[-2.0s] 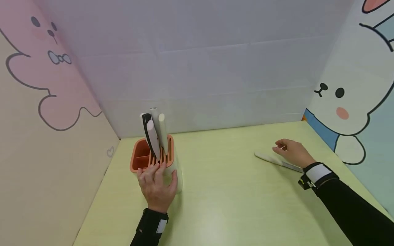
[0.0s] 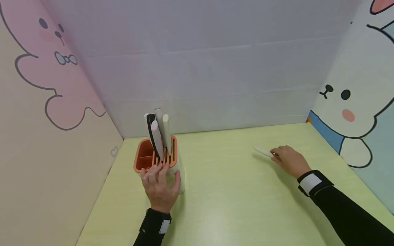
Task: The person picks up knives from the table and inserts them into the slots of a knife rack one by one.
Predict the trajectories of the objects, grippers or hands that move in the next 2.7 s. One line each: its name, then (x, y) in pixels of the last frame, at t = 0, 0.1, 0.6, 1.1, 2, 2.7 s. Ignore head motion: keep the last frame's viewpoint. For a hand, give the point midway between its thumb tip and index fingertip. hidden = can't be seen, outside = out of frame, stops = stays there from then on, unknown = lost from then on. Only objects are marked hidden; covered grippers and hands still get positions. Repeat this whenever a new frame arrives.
small cream-handled knife: (276, 157) (272, 154) (257, 144) (239, 130) (195, 114) (175, 120)
right hand: (271, 157) (268, 154) (255, 143) (238, 128) (196, 110) (174, 118)

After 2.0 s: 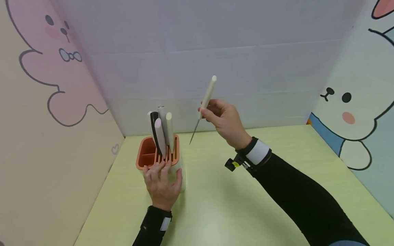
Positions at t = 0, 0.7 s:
small cream-handled knife: (203, 111) (181, 118)
right hand: (200, 108) (178, 117)

